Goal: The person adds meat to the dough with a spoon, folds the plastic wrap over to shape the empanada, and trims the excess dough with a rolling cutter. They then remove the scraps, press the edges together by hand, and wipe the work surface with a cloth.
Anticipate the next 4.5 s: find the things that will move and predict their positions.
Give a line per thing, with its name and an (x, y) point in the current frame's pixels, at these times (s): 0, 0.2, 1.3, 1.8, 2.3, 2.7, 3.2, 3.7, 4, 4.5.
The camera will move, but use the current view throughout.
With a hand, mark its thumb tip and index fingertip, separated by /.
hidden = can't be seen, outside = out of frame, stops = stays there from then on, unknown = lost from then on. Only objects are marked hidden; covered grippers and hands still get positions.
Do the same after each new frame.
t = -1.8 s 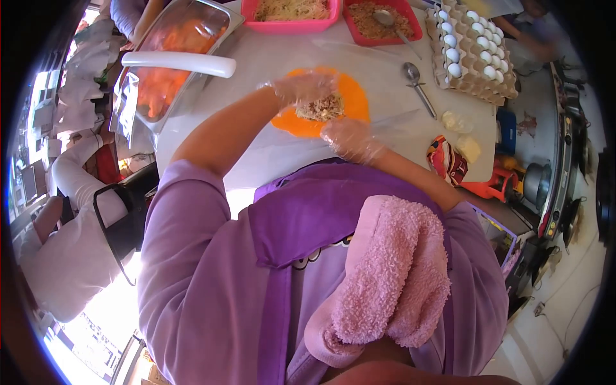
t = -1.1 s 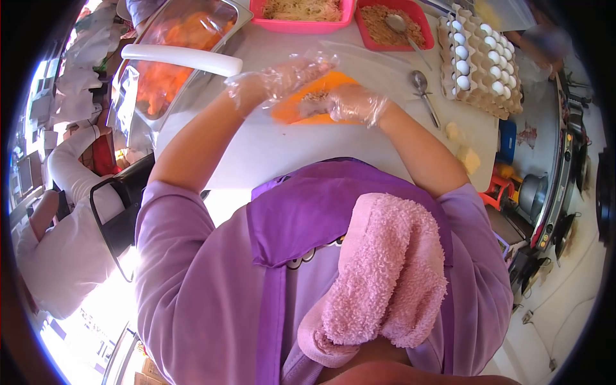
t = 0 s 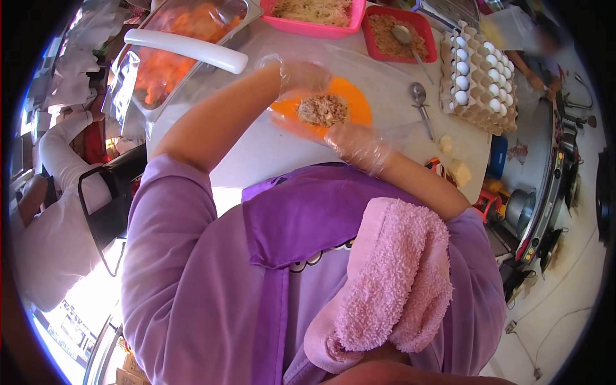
orange empanada dough with filling: (321, 110) (324, 115) (334, 108) (323, 101) (317, 102) (318, 99) (318, 94) (320, 93) (325, 91) (327, 94)
clear plastic sheet: (320, 123) (323, 129) (317, 91) (305, 89) (298, 91) (297, 90) (296, 87) (297, 82) (300, 82) (315, 81)
left hand: (324, 91)/(325, 85) (338, 107)/(341, 93) (310, 107)/(326, 91) (279, 97)/(269, 67) (272, 88)/(275, 71) (256, 94)/(264, 76) (333, 134)/(349, 109) (333, 116)/(338, 81) (330, 113)/(333, 75) (326, 108)/(331, 76)
right hand: (336, 144)/(337, 143) (339, 149)/(339, 151) (340, 105)/(337, 102) (340, 97)/(333, 92) (340, 105)/(335, 103) (337, 93)/(331, 90) (330, 79)/(326, 75) (325, 73)/(320, 68) (324, 66)/(324, 62) (336, 89)/(330, 72)

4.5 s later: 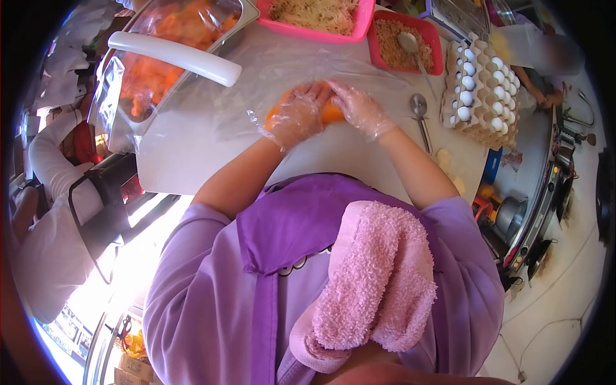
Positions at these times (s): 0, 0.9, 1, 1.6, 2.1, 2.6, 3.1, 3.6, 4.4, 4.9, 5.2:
orange empanada dough with filling: (325, 106) (321, 118) (321, 118) (321, 120) (313, 120) (314, 121) (321, 119) (321, 125) (322, 126) (332, 121) (318, 118)
clear plastic sheet: (313, 91) (315, 104) (316, 105) (317, 105) (312, 104) (310, 103) (315, 103) (313, 105) (323, 105) (318, 103) (311, 101)
left hand: (323, 120)/(330, 87) (312, 137)/(318, 99) (312, 137)/(319, 99) (310, 141)/(318, 100) (276, 96)/(284, 84) (319, 129)/(321, 101) (280, 94)/(294, 91) (323, 118)/(321, 98) (319, 121)/(327, 101) (325, 123)/(322, 99) (324, 140)/(347, 120)
right hand: (335, 101)/(330, 83) (325, 127)/(334, 96) (326, 128)/(335, 97) (328, 128)/(336, 99) (339, 108)/(334, 90) (315, 112)/(318, 87) (348, 87)/(337, 78) (324, 111)/(329, 88) (324, 109)/(327, 92) (337, 77)/(332, 62) (345, 77)/(341, 75)

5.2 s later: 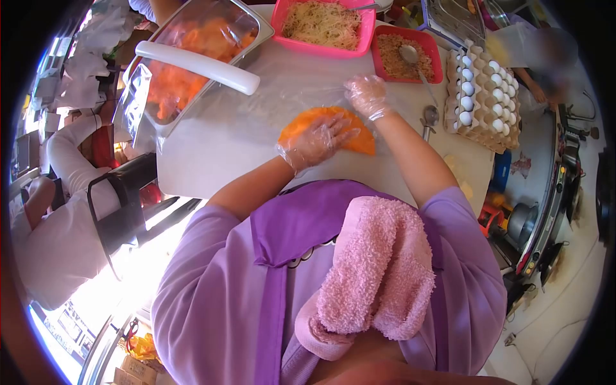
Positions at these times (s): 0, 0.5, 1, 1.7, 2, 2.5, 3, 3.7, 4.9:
clear plastic sheet: (322, 112) (320, 111) (319, 114) (319, 148) stops
metal rolling cutter: (428, 123) (428, 123) (428, 123) (428, 123) (428, 123) (428, 123) (428, 123) (403, 147) (378, 159)
left hand: (335, 148)/(355, 128) (336, 151)/(358, 126) (326, 162)/(343, 148) (304, 185)/(303, 164) (305, 182)/(297, 168) (325, 137)/(316, 109) (281, 116)/(283, 94) (339, 197)/(353, 185) (338, 197)/(351, 184)
right hand: (352, 89)/(348, 87) (354, 95)/(355, 92) (359, 115)/(362, 112) (335, 214)/(338, 210) (342, 192)/(339, 189) (346, 145)/(360, 117) (396, 128)/(395, 114) (401, 147)/(405, 143) (374, 150)/(380, 148)

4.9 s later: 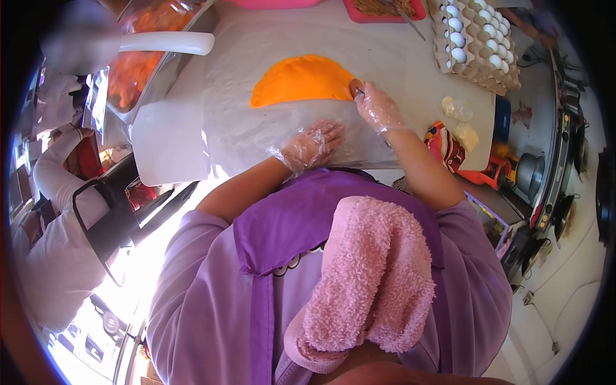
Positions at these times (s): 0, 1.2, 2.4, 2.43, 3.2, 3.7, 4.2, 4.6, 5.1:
metal rolling cutter: (367, 104) (323, 61) (290, 52) (290, 52) (265, 58) (249, 82) (281, 89) (389, 80) (378, 81)
orange dough scrap strip: hidden hidden hidden hidden hidden hidden (234, 109) (245, 104) (251, 100)
left hand: (329, 154)/(341, 138) (332, 151)/(343, 137) (332, 151)/(345, 135) (332, 151)/(345, 135) (330, 149)/(345, 135) (332, 149)/(344, 136) (322, 152)/(336, 139) (254, 111)/(245, 90) (249, 109)/(252, 96)
right hand: (360, 95)/(367, 93) (332, 58)/(332, 52) (323, 63)/(287, 47) (322, 62)/(286, 47) (275, 73)/(264, 73) (264, 104)/(254, 110) (301, 85)/(299, 52) (390, 72)/(401, 66) (323, 145)/(325, 139)

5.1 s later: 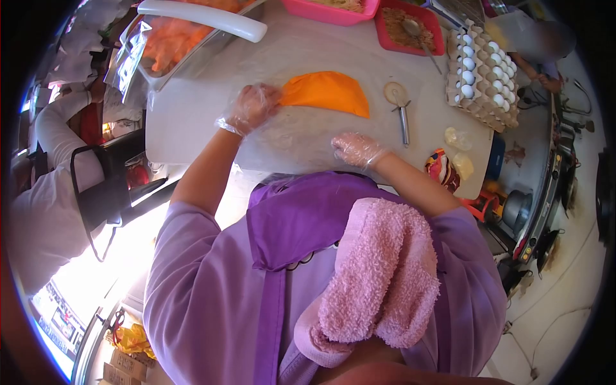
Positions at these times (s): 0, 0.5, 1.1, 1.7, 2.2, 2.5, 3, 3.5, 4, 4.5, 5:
orange dough scrap strip: (280, 97) (287, 57) (283, 52) stops
left hand: (275, 106)/(280, 95) (278, 57)/(277, 58) (313, 78)/(311, 68) (277, 74)/(279, 64) (266, 79)/(264, 68) stops
right hand: (336, 154)/(338, 149) (336, 147)/(337, 144) (336, 147)/(336, 145) (339, 77)/(334, 74) (305, 49)/(301, 47) (320, 64)/(316, 61) (320, 75)/(317, 72) (315, 78)/(318, 71) (313, 69)/(318, 62) (317, 72)/(319, 61) (315, 74)/(316, 61)

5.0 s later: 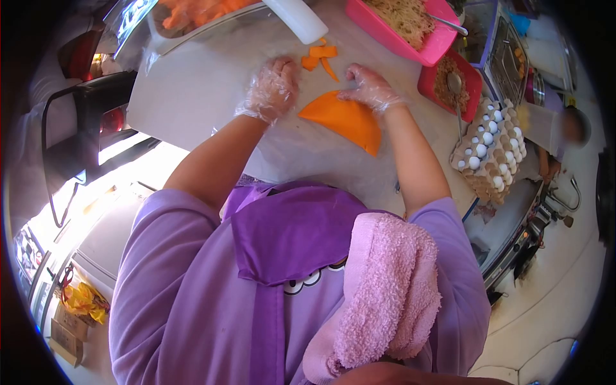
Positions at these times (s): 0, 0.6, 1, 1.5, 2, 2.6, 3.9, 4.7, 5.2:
orange dough scrap strip: (321, 57) (318, 56) (329, 52) (323, 53) (330, 57) (327, 64) (333, 64) (332, 69) (333, 61)
left hand: (290, 77)/(293, 65) (290, 78)/(294, 64) (293, 78)/(291, 62) (325, 69)/(316, 50) (324, 69)/(320, 48) (325, 73)/(322, 52) (330, 70)/(324, 53) (332, 73)/(325, 54) (312, 72)/(312, 48)
right hand: (343, 93)/(350, 79) (330, 52)/(328, 40) (340, 48)/(335, 42) (331, 54)/(324, 48) (340, 51)/(342, 42) (328, 72)/(327, 57) (333, 68)/(331, 51) (334, 65)/(333, 48) (363, 48)/(363, 32)

